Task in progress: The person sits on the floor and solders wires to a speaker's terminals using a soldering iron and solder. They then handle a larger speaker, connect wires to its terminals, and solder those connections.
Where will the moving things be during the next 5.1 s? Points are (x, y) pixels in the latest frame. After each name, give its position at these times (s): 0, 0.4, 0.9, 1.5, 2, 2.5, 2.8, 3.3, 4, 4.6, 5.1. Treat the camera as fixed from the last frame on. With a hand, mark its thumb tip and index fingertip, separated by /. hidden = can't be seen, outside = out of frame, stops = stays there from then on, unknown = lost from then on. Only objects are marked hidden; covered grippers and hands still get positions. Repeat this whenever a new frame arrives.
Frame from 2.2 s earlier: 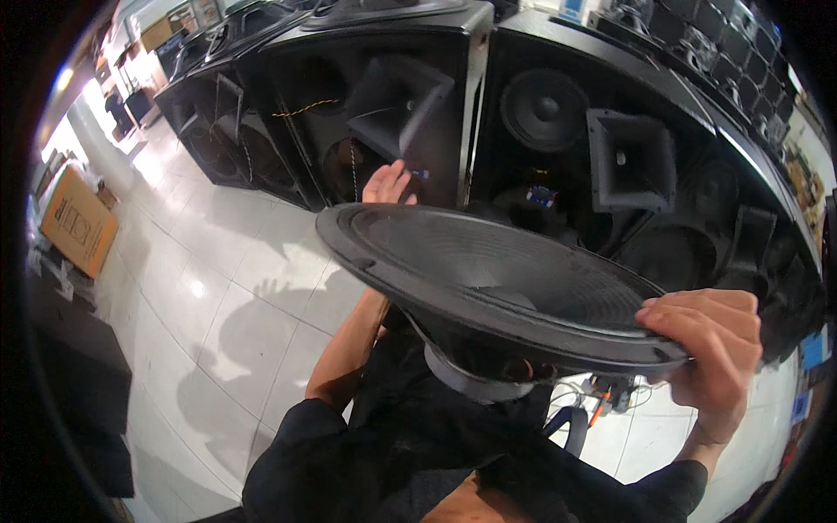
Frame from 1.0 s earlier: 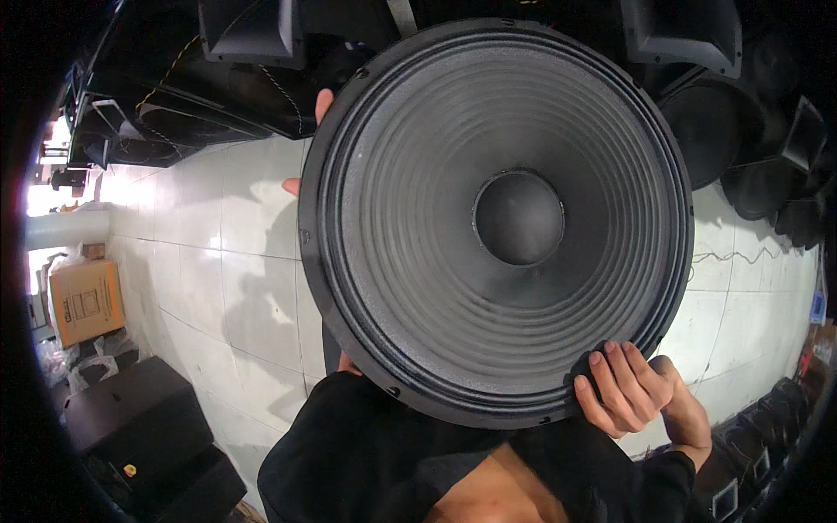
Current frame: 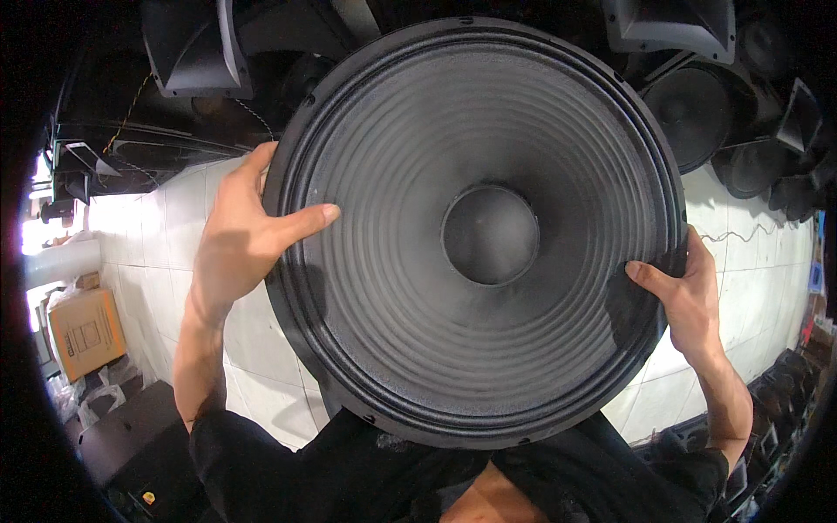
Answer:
left hand: (329, 212)/(296, 153) (334, 208)/(305, 153) (344, 219)/(302, 147) (347, 219)/(300, 146) (346, 222)/(297, 148) (350, 224)/(295, 151) (351, 223)/(295, 147) (345, 222)/(296, 146) (359, 278)/(300, 165) (385, 380)/(399, 357) (384, 372)/(396, 356)
right hand: (635, 265)/(656, 230) (634, 267)/(656, 240) (627, 268)/(663, 230) (622, 268)/(662, 236) (623, 267)/(665, 240) (620, 269)/(664, 234) (620, 268)/(664, 239) (623, 268)/(663, 239) (645, 223)/(690, 156) (586, 164)/(633, 84) (586, 164)/(634, 82)

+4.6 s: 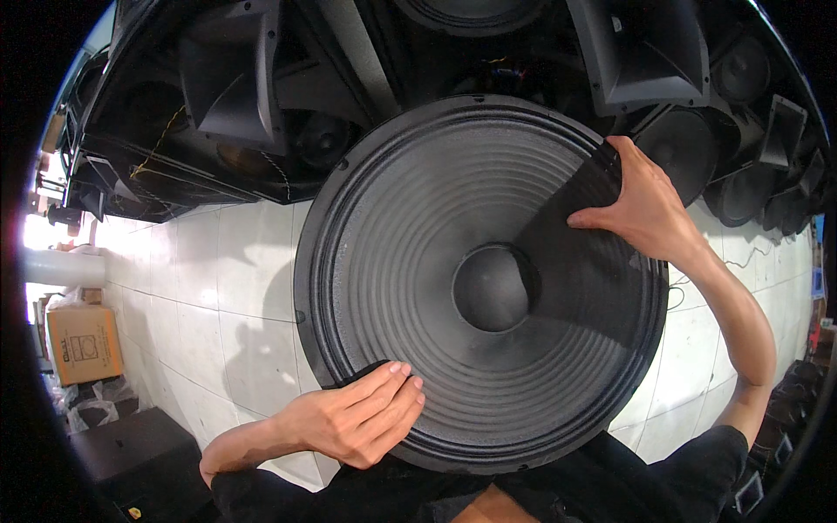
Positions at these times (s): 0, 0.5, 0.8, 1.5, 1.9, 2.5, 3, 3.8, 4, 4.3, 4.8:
large black woofer with silver magnet: (487, 285) (486, 285) (486, 284) (485, 283) (488, 287) (487, 287) (489, 286) (501, 272) (521, 242) (535, 229) (554, 105)
left hand: (400, 417)/(414, 396) (399, 410)/(411, 395) (398, 414)/(414, 396) (395, 412)/(413, 393) (352, 318)/(376, 307) (351, 315)/(373, 310) (345, 314)/(376, 304) (390, 243)/(381, 227) (416, 228)/(416, 223) (391, 213)/(417, 211) (199, 171)/(317, 140)
right hand: (578, 219)/(618, 140) (578, 219)/(619, 138) (577, 218)/(618, 138) (593, 234)/(628, 142) (593, 420)/(589, 379) (600, 390)/(578, 375) (600, 387)/(583, 376) (647, 363)/(649, 347) (655, 393)/(667, 339) (639, 345)/(678, 277) unknown

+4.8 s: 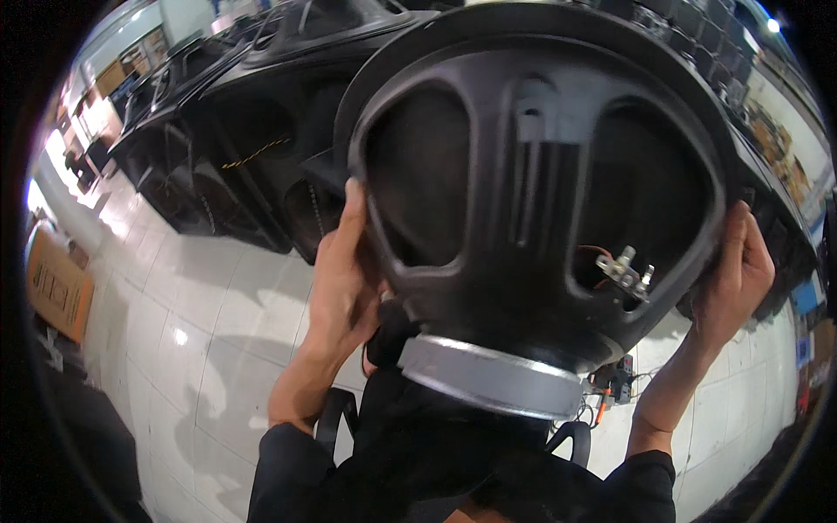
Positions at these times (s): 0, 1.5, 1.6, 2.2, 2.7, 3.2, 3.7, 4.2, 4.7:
large black woofer with silver magnet: (530, 209) (484, 321) (483, 322) (487, 318) (488, 311) stops
red and black twisted wire: hidden hidden hidden hidden (552, 232) (586, 260) (520, 202) (499, 209) (501, 212)
left hand: (345, 186)/(401, 203) (395, 342)/(421, 353) (395, 342)/(420, 355) (398, 348)/(411, 375) (398, 335)/(419, 357) (397, 333)/(391, 362) (536, 254)/(543, 237) (520, 262)/(522, 252) (521, 265)/(522, 256)
right hand: (732, 201)/(713, 204) (514, 225)/(509, 227) (511, 220)/(507, 221) (513, 212)/(513, 211) (552, 249)/(554, 254) (604, 295)/(600, 301) (531, 254)/(527, 276) (538, 254)/(532, 275) (542, 255)/(544, 267)

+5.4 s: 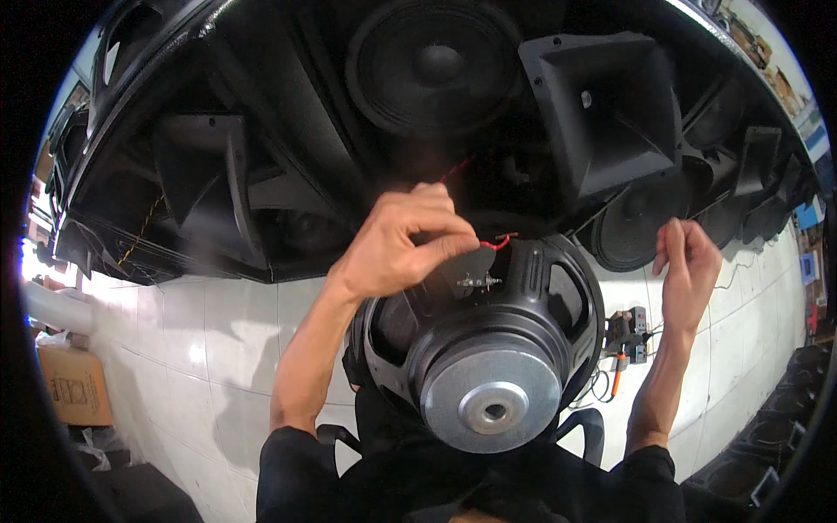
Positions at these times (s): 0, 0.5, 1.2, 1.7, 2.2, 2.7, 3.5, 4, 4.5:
red and black twisted wire: (451, 180) (470, 188) (462, 182) (457, 187) (458, 188) (458, 187) (441, 192) (449, 203) (454, 201)
left hand: (488, 261)/(482, 252) (519, 257)/(512, 249) (508, 240)/(501, 239) (492, 249)/(493, 245) (496, 255)/(500, 247) (492, 246)/(500, 235) (464, 256)/(480, 241) (480, 270)/(486, 261) (482, 269)/(491, 259)
right hand: (644, 234)/(633, 244) (546, 258)/(536, 258) (644, 247)/(632, 244) (602, 274)/(608, 271) (536, 259)/(536, 234) (524, 263)/(531, 256) (522, 257)/(523, 239) (525, 278)/(521, 266) (521, 286)/(519, 278)

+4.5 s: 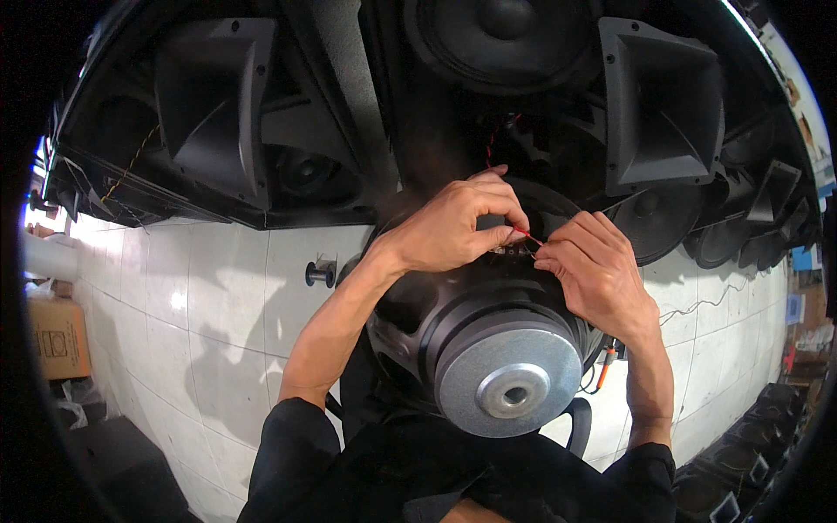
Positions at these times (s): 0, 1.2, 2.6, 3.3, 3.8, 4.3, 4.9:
right hand: (546, 264)/(548, 255) (545, 264)/(537, 247) (567, 261)/(548, 244) (551, 259)/(547, 245) (549, 247)/(542, 243) (547, 268)/(542, 254) (539, 255)/(536, 250)

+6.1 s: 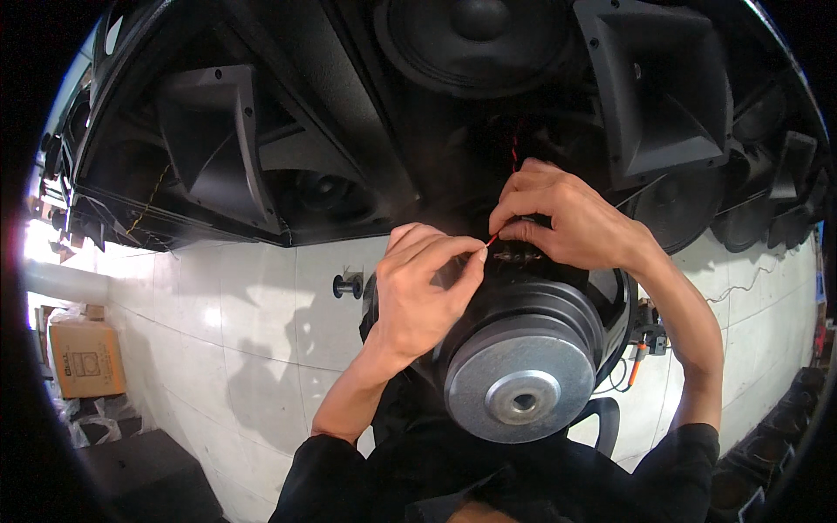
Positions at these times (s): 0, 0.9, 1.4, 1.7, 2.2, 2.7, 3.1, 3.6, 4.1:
left hand: (476, 254)/(472, 247) (482, 270)/(476, 268) (490, 271)/(487, 259) (486, 255)/(480, 247) (473, 233)/(471, 227) (485, 267)/(488, 252) (485, 264)/(487, 249) (494, 256)/(482, 258) (499, 254)/(486, 270)

